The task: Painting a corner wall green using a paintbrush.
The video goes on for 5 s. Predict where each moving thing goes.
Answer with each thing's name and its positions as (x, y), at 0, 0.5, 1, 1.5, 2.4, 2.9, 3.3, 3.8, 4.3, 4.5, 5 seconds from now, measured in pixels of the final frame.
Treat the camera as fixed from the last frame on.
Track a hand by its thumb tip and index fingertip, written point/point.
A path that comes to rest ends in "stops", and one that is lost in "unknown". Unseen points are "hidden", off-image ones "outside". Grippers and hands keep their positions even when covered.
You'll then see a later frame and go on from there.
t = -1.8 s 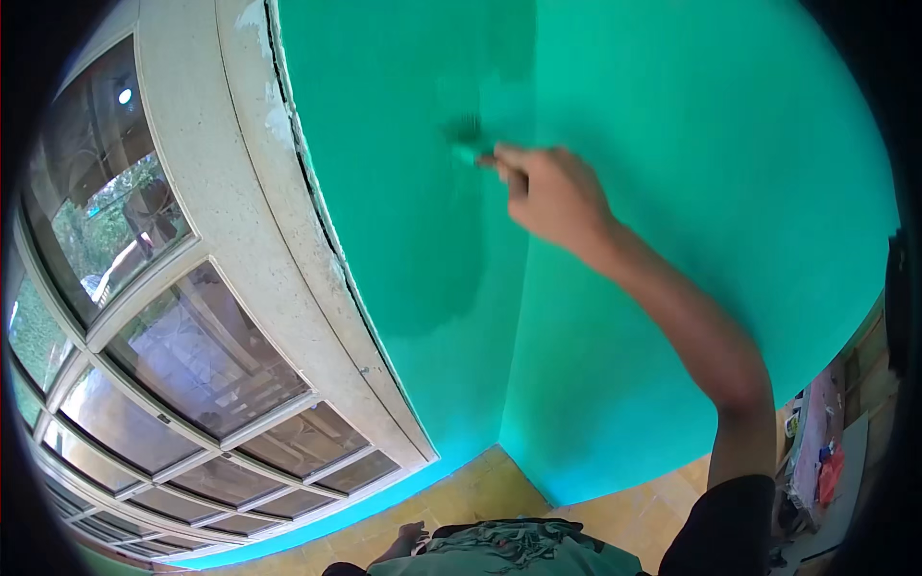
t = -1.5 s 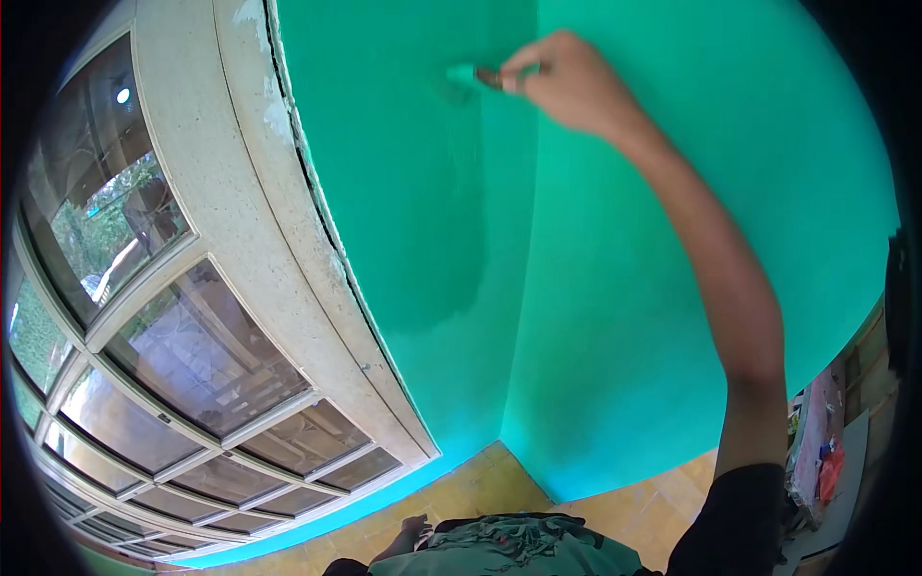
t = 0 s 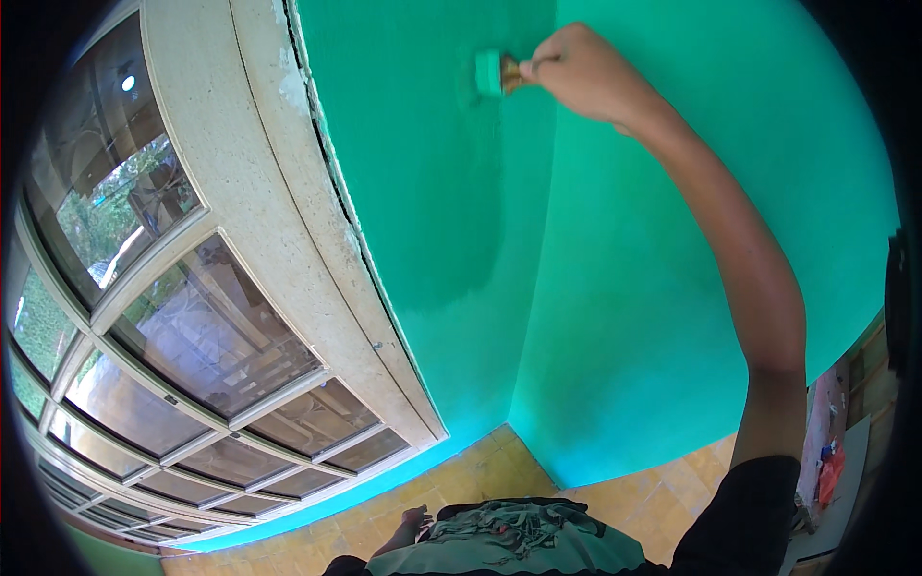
paintbrush with wooden handle: (506, 72) (512, 188) (517, 128) (539, 48) (522, 228) (528, 67) (532, 89) (506, 171) (475, 58) (490, 107) (504, 116)
right hand: (529, 85)/(553, 99) (539, 177)/(559, 189) (549, 146)/(555, 154) (561, 77)/(567, 88) (547, 206)/(560, 215) (548, 86)/(556, 95) (556, 96)/(573, 109) (541, 167)/(556, 171) (517, 68)/(524, 74) (526, 96)/(546, 109) (521, 90)/(544, 111)

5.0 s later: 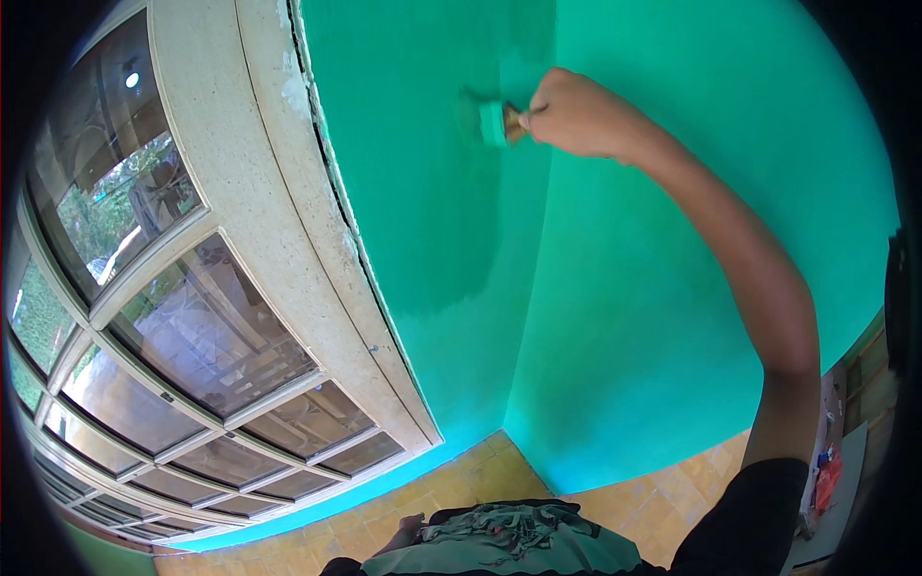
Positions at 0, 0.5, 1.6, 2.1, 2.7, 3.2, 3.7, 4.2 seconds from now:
paintbrush with wooden handle: (507, 124) (502, 61) (529, 85) (532, 168) (525, 165) (511, 92) (534, 19) (532, 76)
right hand: (524, 99)/(547, 120) (529, 61)/(546, 79) (554, 85)/(580, 103) (557, 156)/(582, 170) (548, 141)/(573, 158) (538, 100)/(560, 123) (558, 43)/(582, 64) (556, 66)/(579, 86)

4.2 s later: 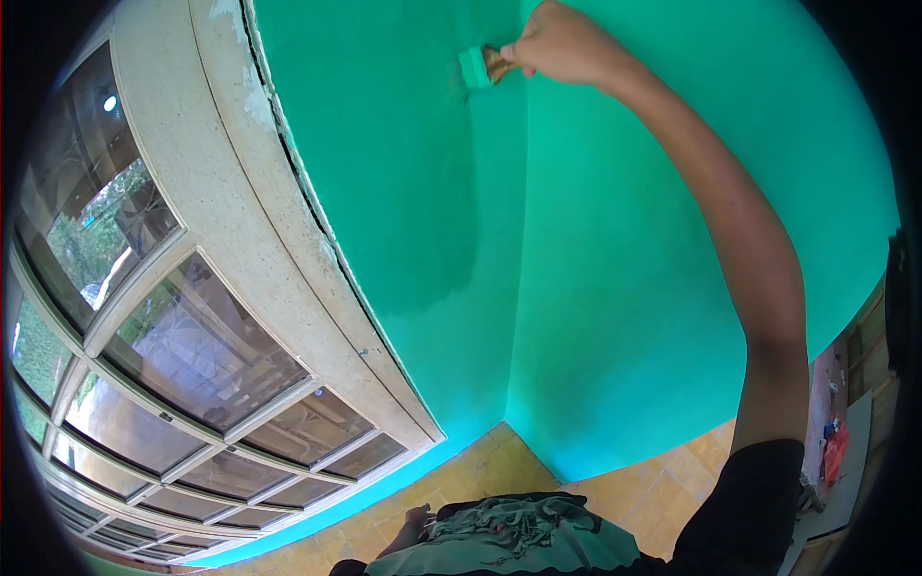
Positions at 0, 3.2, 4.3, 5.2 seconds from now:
paintbrush with wooden handle: (488, 65) (465, 162) (454, 220) (453, 296)
right hand: (512, 52)/(538, 70) (502, 167)/(515, 174) (497, 235)/(470, 216) (488, 303)/(477, 303)

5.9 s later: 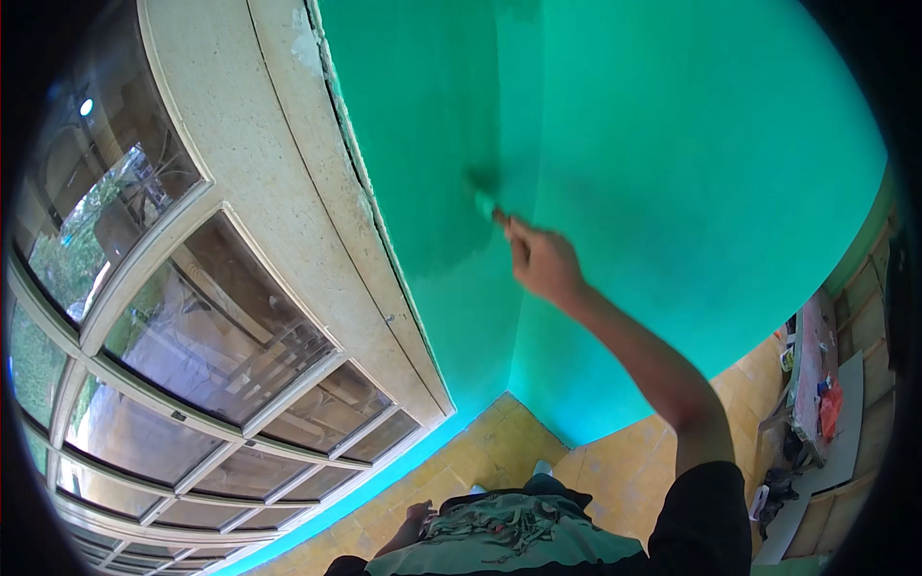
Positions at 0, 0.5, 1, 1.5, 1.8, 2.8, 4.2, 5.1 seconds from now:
paintbrush with wooden handle: (494, 212) (506, 431) (567, 505) (582, 561) outside outside outside hidden
left hand: (428, 498)/(430, 500) (419, 502)/(422, 506) (433, 536)/(433, 539) (426, 511)/(428, 511) (421, 524)/(417, 524) outside outside outside
right hand: (511, 238)/(506, 232) (518, 434)/(519, 440) (575, 519)/(571, 518) outside/(572, 568) outside outside outside outside

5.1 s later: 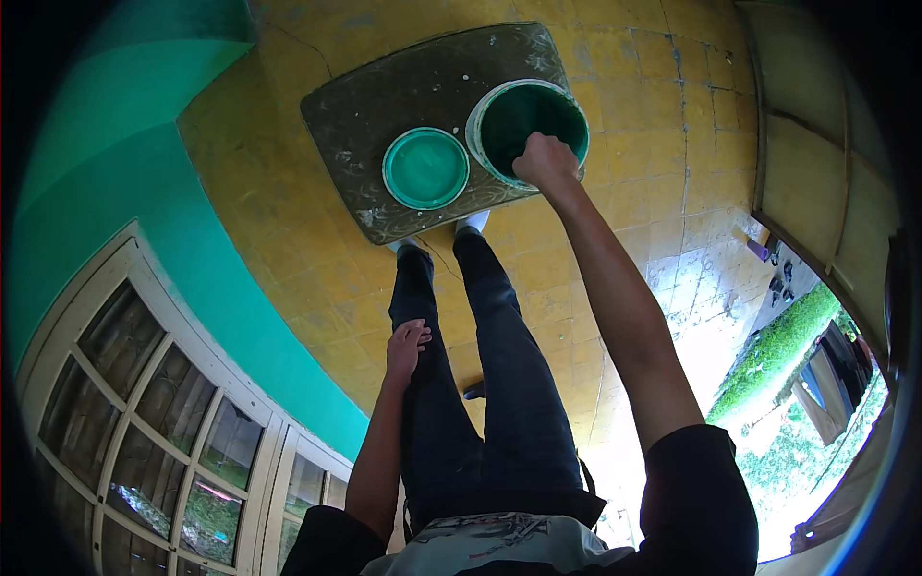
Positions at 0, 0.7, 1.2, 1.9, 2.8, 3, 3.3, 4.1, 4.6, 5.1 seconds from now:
paintbrush with wooden handle: hidden hidden hidden (524, 160) (441, 189) (443, 189) (443, 193) (443, 192) (463, 178) (464, 181)
right hand: (528, 162)/(532, 155) (530, 147)/(535, 141) (534, 153)/(538, 146) (544, 181)/(541, 177) (446, 198)/(445, 210) (449, 198)/(446, 211) (449, 200)/(446, 213) (451, 205)/(450, 211) (468, 205)/(471, 176) (472, 206)/(469, 180)

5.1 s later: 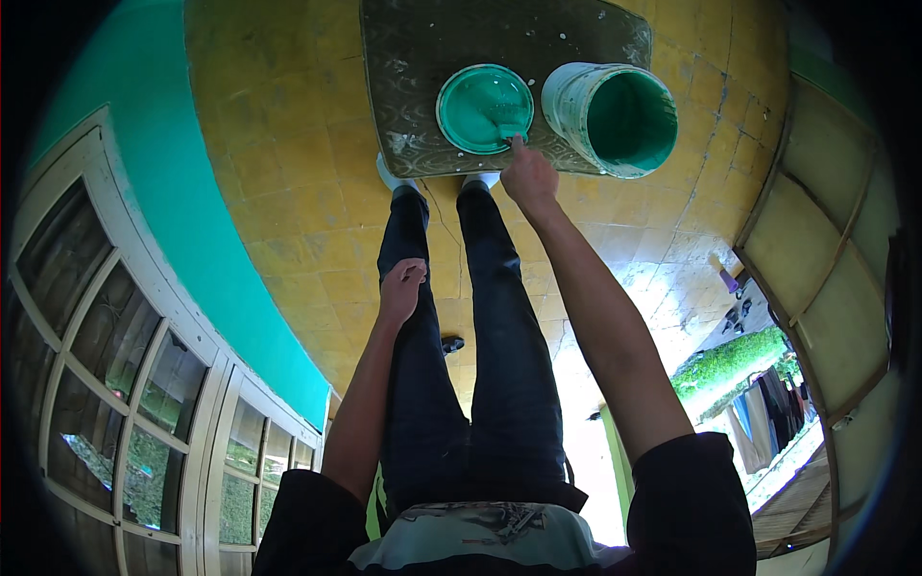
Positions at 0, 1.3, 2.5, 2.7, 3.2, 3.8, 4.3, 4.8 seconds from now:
paintbrush with wooden handle: (513, 135) (490, 149) (518, 142) (514, 140) (498, 162) (498, 161) (496, 170) (496, 178)
left hand: (422, 266)/(423, 262) (423, 271)/(424, 264) (453, 134)/(459, 143) (451, 130)/(454, 137) (455, 133)/(465, 139) (454, 129)/(462, 135) stops
right hand: (515, 164)/(517, 135) (491, 171)/(494, 158) (527, 156)/(519, 159) (519, 152)/(514, 160) (501, 172)/(498, 184) (502, 171)/(498, 183) (500, 181)/(494, 194) (500, 187)/(496, 201)

